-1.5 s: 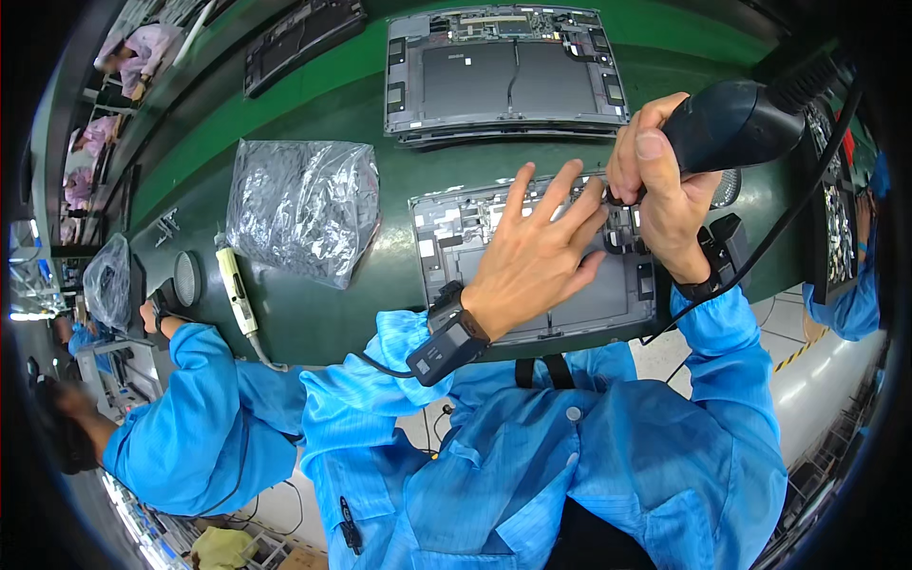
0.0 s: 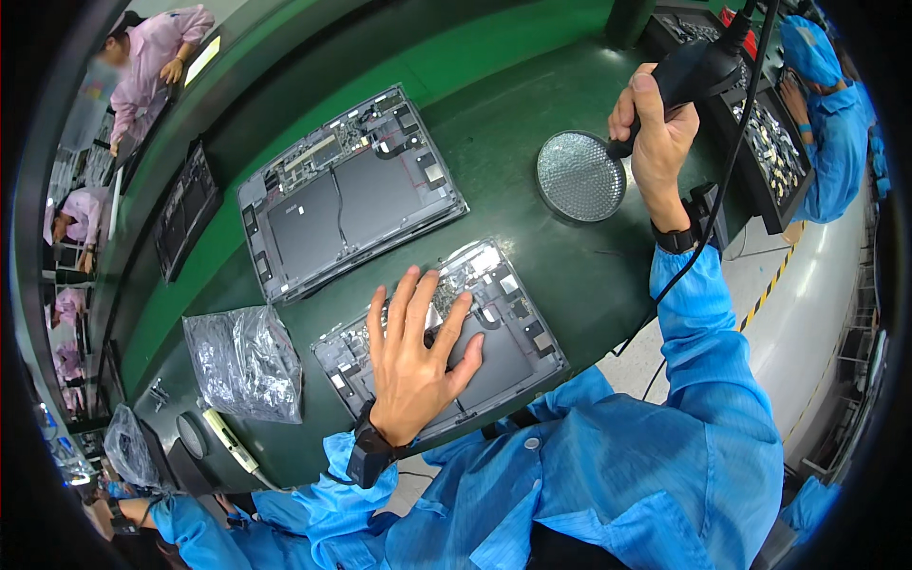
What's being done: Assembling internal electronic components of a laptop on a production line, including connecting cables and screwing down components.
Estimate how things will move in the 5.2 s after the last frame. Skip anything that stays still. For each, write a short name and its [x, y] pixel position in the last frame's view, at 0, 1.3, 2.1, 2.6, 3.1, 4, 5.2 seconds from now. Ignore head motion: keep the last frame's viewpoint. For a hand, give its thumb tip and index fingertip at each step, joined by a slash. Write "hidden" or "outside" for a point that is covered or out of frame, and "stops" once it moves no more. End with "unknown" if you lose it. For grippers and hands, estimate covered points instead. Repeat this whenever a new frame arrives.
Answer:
black electric screwdriver: [687, 78] [370, 357] [340, 481] [746, 126] [737, 108] [720, 318] [370, 385]
right hand: [634, 72]/[631, 77] [475, 221]/[475, 221] [550, 186]/[535, 174] [663, 86]/[656, 90] [644, 89]/[640, 92] [689, 91]/[653, 81] [470, 208]/[463, 202]

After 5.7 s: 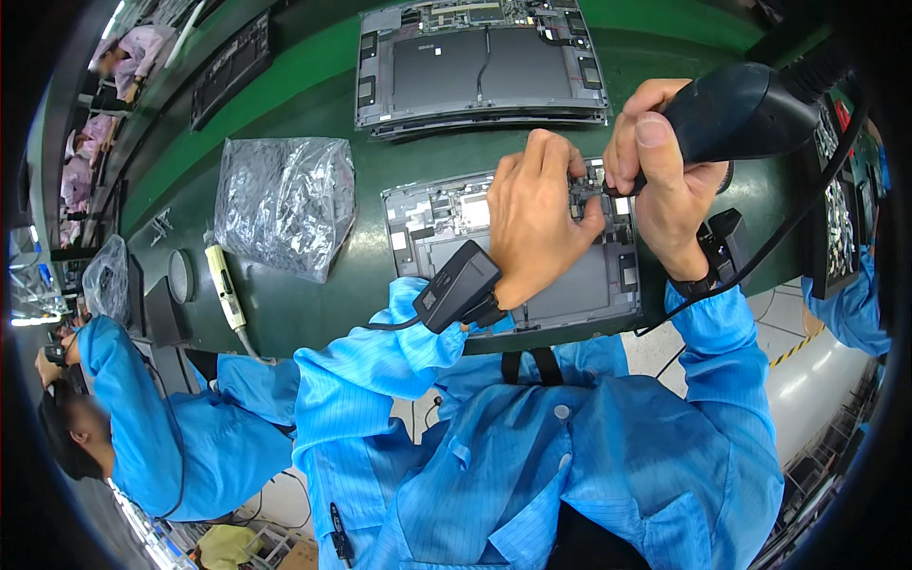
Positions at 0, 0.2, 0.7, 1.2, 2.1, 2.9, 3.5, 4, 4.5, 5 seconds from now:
black electric screwdriver: [724, 117] [715, 110] [724, 109] [740, 23] [711, 53] stops
left hand: [586, 200]/[574, 163] [587, 201]/[574, 164] [588, 195]/[567, 153] [567, 157]/[558, 147] [552, 177]/[547, 160] [530, 206]/[522, 172] [531, 204]/[526, 169] [534, 209]/[532, 165] [532, 211]/[536, 168] [535, 209]/[529, 174]
right hand: [629, 107]/[628, 119] [626, 105]/[626, 115] [632, 105]/[627, 96] [688, 29]/[693, 19] [565, 161]/[564, 148] [545, 158]/[542, 151] [546, 161]/[539, 151] [552, 163]/[543, 152] [551, 161]/[544, 148] [548, 170]/[548, 159]

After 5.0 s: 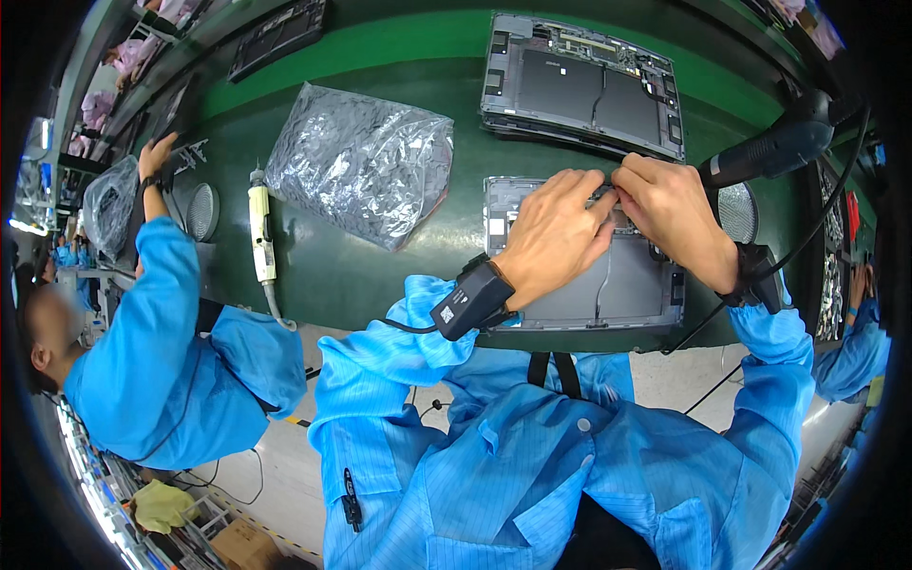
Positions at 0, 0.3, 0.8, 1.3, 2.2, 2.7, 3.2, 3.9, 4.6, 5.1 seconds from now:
black tweezers: hidden hidden hidden hidden [730, 285] [731, 277] [649, 171] [653, 178] [651, 184] [714, 222]
left hand: [606, 229]/[607, 198] [604, 229]/[605, 203] [603, 228]/[609, 194] [604, 227]/[608, 195] [582, 222]/[595, 194] [592, 223]/[605, 195] [598, 230]/[607, 199] stops
right hand: [623, 199]/[628, 189] [620, 206]/[623, 194] [625, 193]/[625, 180] [626, 191]/[624, 182] [735, 294]/[744, 275] [739, 304]/[748, 280] [626, 184]/[627, 173] [626, 187]/[625, 177] [631, 189]/[625, 182] [687, 235]/[695, 215]

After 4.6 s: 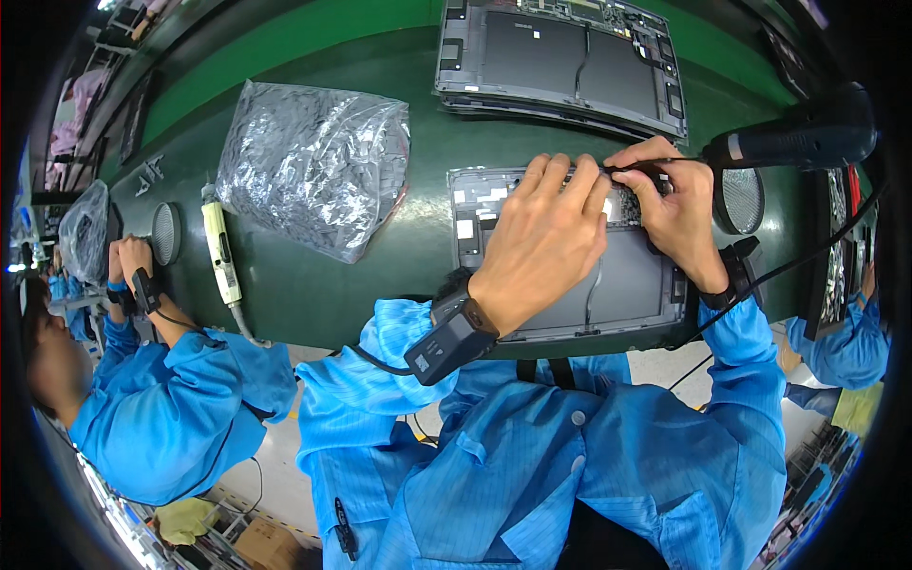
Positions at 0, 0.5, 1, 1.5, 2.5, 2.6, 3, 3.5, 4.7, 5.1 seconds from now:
black tweezers: [648, 164] [722, 210] [727, 237] stops
right hand: [625, 170]/[618, 162] [689, 222]/[699, 200] [625, 209]/[627, 185] [620, 183]/[622, 173] [627, 191]/[628, 177] [628, 194]/[627, 177] [630, 199]/[622, 180] [629, 199]/[621, 180] [622, 198]/[616, 181] [633, 193]/[629, 180]

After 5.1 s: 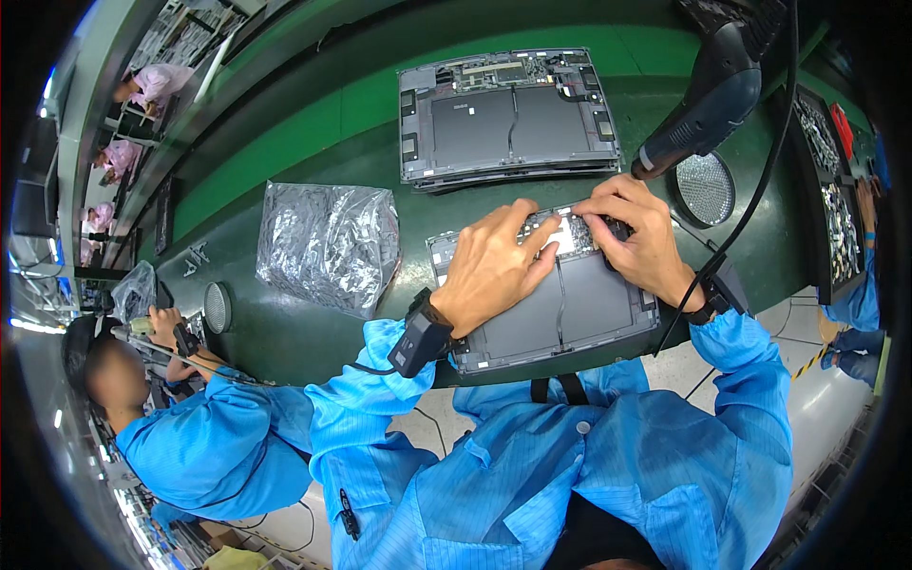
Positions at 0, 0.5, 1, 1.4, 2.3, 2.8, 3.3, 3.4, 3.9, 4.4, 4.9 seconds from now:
right hand: [589, 220]/[581, 211] [589, 229]/[570, 215] [583, 226]/[586, 212] [580, 227]/[581, 213] [588, 225]/[584, 211] [582, 227]/[568, 178] [583, 215]/[580, 203] [579, 222]/[577, 209] stops

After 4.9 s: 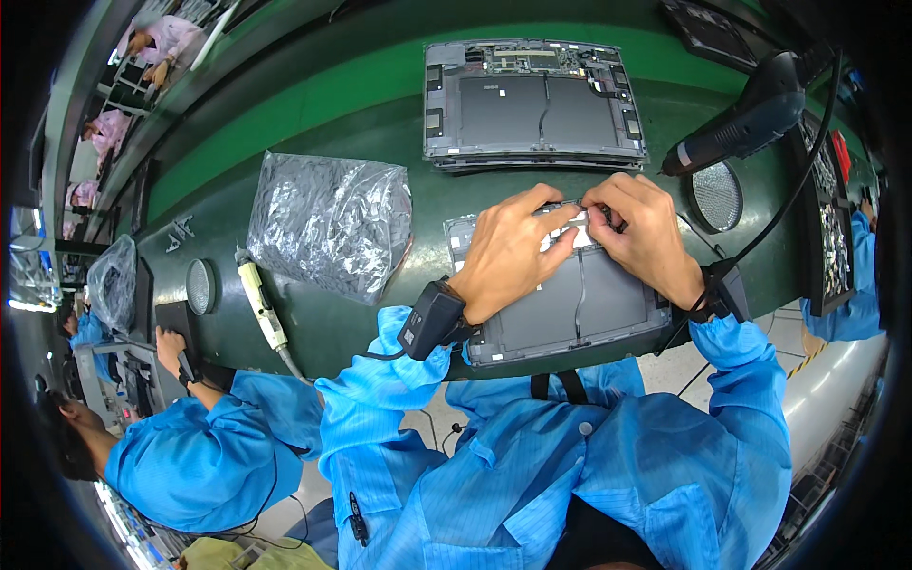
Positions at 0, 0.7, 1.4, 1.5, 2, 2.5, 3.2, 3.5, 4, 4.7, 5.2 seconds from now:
right hand: [597, 214]/[593, 205] [595, 206]/[590, 180] [598, 216]/[592, 207] [597, 218]/[592, 208] [597, 218]/[591, 207] [596, 211]/[599, 193] [595, 210]/[596, 191] [595, 215]/[589, 204] [605, 213]/[605, 202] [610, 221]/[595, 205] [628, 224]/[593, 203]

